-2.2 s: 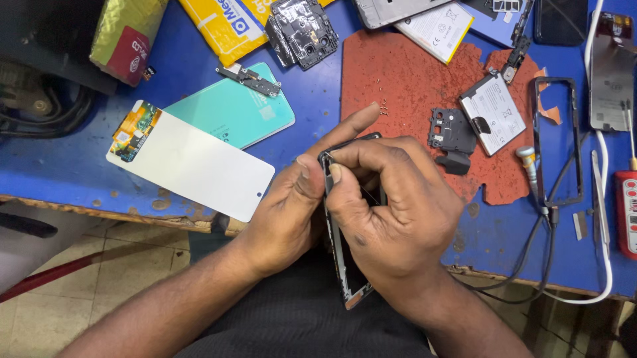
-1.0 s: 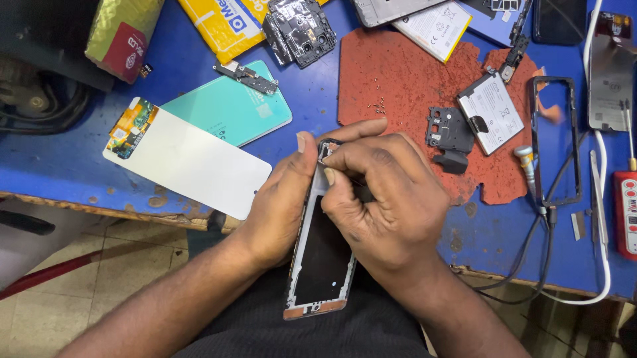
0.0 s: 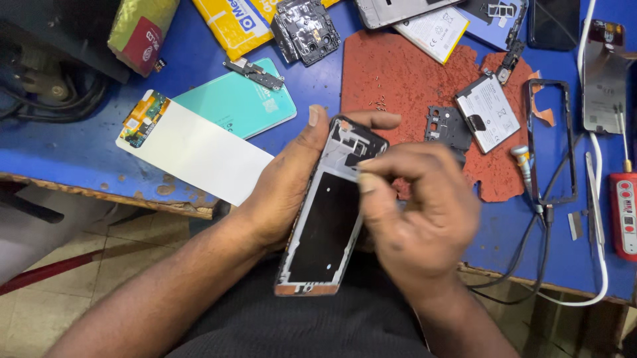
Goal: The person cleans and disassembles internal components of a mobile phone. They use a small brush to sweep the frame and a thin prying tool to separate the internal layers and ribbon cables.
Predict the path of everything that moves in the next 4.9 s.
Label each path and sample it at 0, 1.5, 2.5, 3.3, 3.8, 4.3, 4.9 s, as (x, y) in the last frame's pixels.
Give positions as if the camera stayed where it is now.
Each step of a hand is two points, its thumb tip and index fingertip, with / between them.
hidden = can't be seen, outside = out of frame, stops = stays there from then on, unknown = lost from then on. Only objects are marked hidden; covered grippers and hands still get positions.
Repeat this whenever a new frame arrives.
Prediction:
grey phone mid-frame with black panel: (329, 207) (361, 184) (357, 172) (372, 144) stops
left hand: (311, 102)/(391, 124) (330, 277)/(342, 280) (332, 252)/(329, 257) (346, 235)/(347, 230) (346, 233)/(347, 227) (345, 238)/(348, 225) (348, 238)/(346, 222)
right hand: (371, 173)/(377, 171) (383, 156)/(386, 147) (345, 250)/(350, 234) (377, 176)/(380, 169) (372, 182)/(377, 173) (364, 208)/(372, 198) (356, 234)/(362, 220)

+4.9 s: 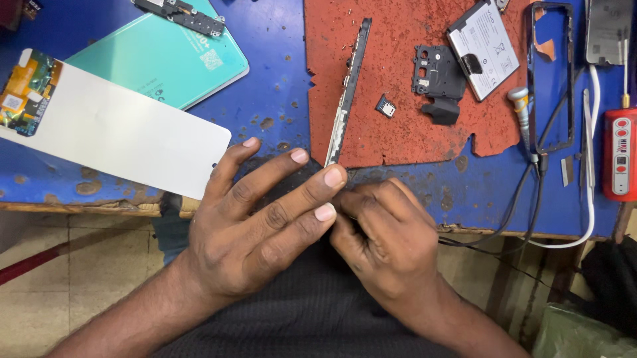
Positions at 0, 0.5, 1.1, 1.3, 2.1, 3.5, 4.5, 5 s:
grey phone mid-frame with black panel: (347, 99) (345, 98) (344, 96) (348, 99) (345, 99) (343, 96) (321, 120) (342, 105)
left hand: (325, 221)/(320, 209) (322, 219)/(317, 211) (322, 220)/(315, 211) (317, 221)/(314, 211) (320, 222)/(314, 212) (328, 228)/(321, 203) (283, 182)/(263, 166) (292, 188)/(243, 36)
right hand: (334, 213)/(340, 198) (356, 157)/(359, 147) (345, 163)/(354, 151) (333, 194)/(342, 180) (335, 221)/(338, 209) (366, 115)/(365, 106) (398, 181)/(401, 167) (437, 177)/(451, 168)

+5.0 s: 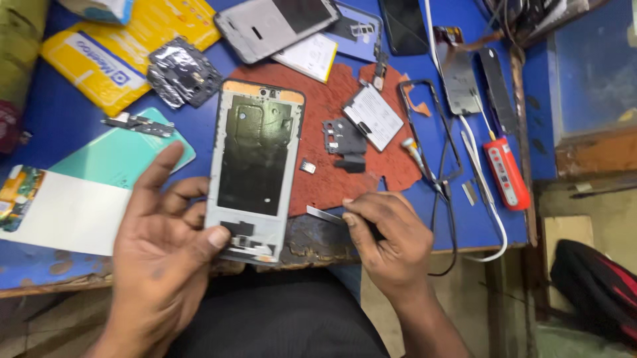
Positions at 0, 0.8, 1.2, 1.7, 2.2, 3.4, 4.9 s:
grey phone mid-frame with black panel: (254, 171) (207, 191) (222, 176) (125, 152) (200, 180) (173, 159) (134, 150)
purple toothbrush: hidden (514, 128) (428, 139) (278, 161) (234, 137) (202, 204) (307, 185)
left hand: (224, 232)/(181, 141) (223, 196)/(227, 157) (222, 174)/(221, 107) (125, 151)/(96, 83) (208, 171)/(202, 101) (6, 175)/(156, 112) outside/(110, 103)
right hand: (346, 210)/(350, 200) (519, 135)/(527, 124) (437, 154)/(449, 140) (294, 180)/(296, 172) (275, 158)/(284, 150) (237, 219)/(243, 212) (315, 213)/(331, 215)

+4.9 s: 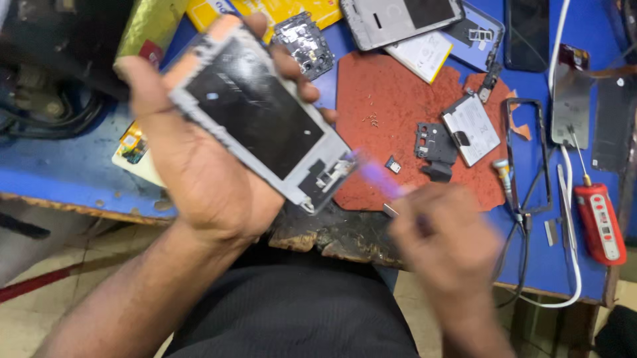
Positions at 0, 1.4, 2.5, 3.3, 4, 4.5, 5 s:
grey phone mid-frame with black panel: (264, 114) (306, 151) (327, 189) (318, 190) (332, 215) (332, 215) (328, 222)
thin metal prying blade: (391, 211) (391, 211) (391, 211) (391, 211) (400, 205) (415, 196) (431, 186)
purple toothbrush: (390, 186) (367, 166) (330, 162) (504, 164) (501, 180) stops
left hand: (113, 64)/(259, 66) (224, 69)/(317, 60) (253, 95)/(363, 102) (268, 98)/(355, 127) (284, 124)/(372, 145) (287, 128)/(366, 163) (284, 134)/(366, 162)
right hand: (390, 215)/(409, 222) (375, 191)/(377, 181) (340, 184)/(348, 176) (504, 180)/(519, 171) (416, 222)/(411, 201) (433, 202)/(434, 190) (438, 201)/(447, 182)

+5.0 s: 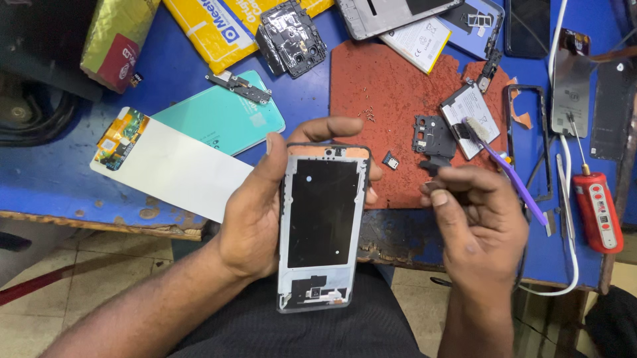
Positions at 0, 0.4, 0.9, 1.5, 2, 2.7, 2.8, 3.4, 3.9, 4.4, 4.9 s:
grey phone mid-frame with black panel: (322, 227) (334, 233) (348, 223) (351, 222) (347, 229) (335, 237) (336, 237) (340, 238) (332, 244) stops
thin metal prying blade: (434, 186) (468, 205) (432, 162) (435, 156) (437, 161) (454, 163) (442, 166) (433, 165) (463, 164) (434, 167) (429, 166)
left hand: (269, 131)/(362, 157) (291, 155)/(362, 163) (312, 171)/(361, 168) (322, 186)/(359, 177) (317, 189)/(344, 182) (297, 165)/(326, 178) (300, 166)/(328, 179) (313, 175)/(337, 187) (305, 167)/(334, 184) stops
right hand: (439, 193)/(448, 173) (443, 203)/(446, 186) (405, 175)/(414, 174) (405, 172)/(414, 173) (402, 179)/(413, 175) (420, 179)/(431, 182) (406, 183)/(416, 180) (401, 180)/(409, 177) (417, 182)/(438, 182) (400, 186)/(409, 179) (397, 188)/(407, 178)

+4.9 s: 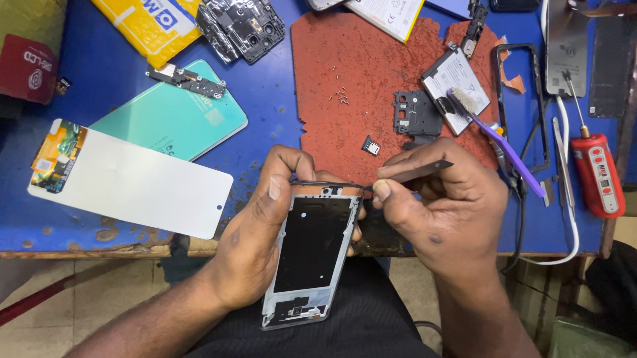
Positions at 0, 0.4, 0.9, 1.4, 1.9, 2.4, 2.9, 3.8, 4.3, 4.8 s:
grey phone mid-frame with black panel: (311, 255) (308, 257) (312, 249) (301, 248) (297, 251) (296, 257) (296, 260) (297, 257) (303, 260) (297, 260)
thin metal prying blade: (408, 175) (404, 183) (485, 160) (382, 146) (369, 132) (362, 146) (362, 159) (363, 147) (356, 155) (375, 143)
left hand: (272, 174)/(312, 186) (281, 179)/(323, 192) (266, 163)/(318, 174) (291, 175)/(339, 165) (283, 170)/(342, 174) (289, 173)/(341, 192) (285, 172)/(342, 188) (294, 172)/(344, 195) (305, 182)/(358, 180) (293, 171)/(353, 194)
right hand: (381, 183)/(391, 171) (372, 189)/(385, 178) (455, 160)/(466, 159) (354, 159)/(363, 148) (344, 152)/(348, 142) (340, 164)/(342, 146) (337, 171)/(342, 160) (346, 164)/(347, 147) (332, 168)/(333, 153) (356, 168)/(356, 154)

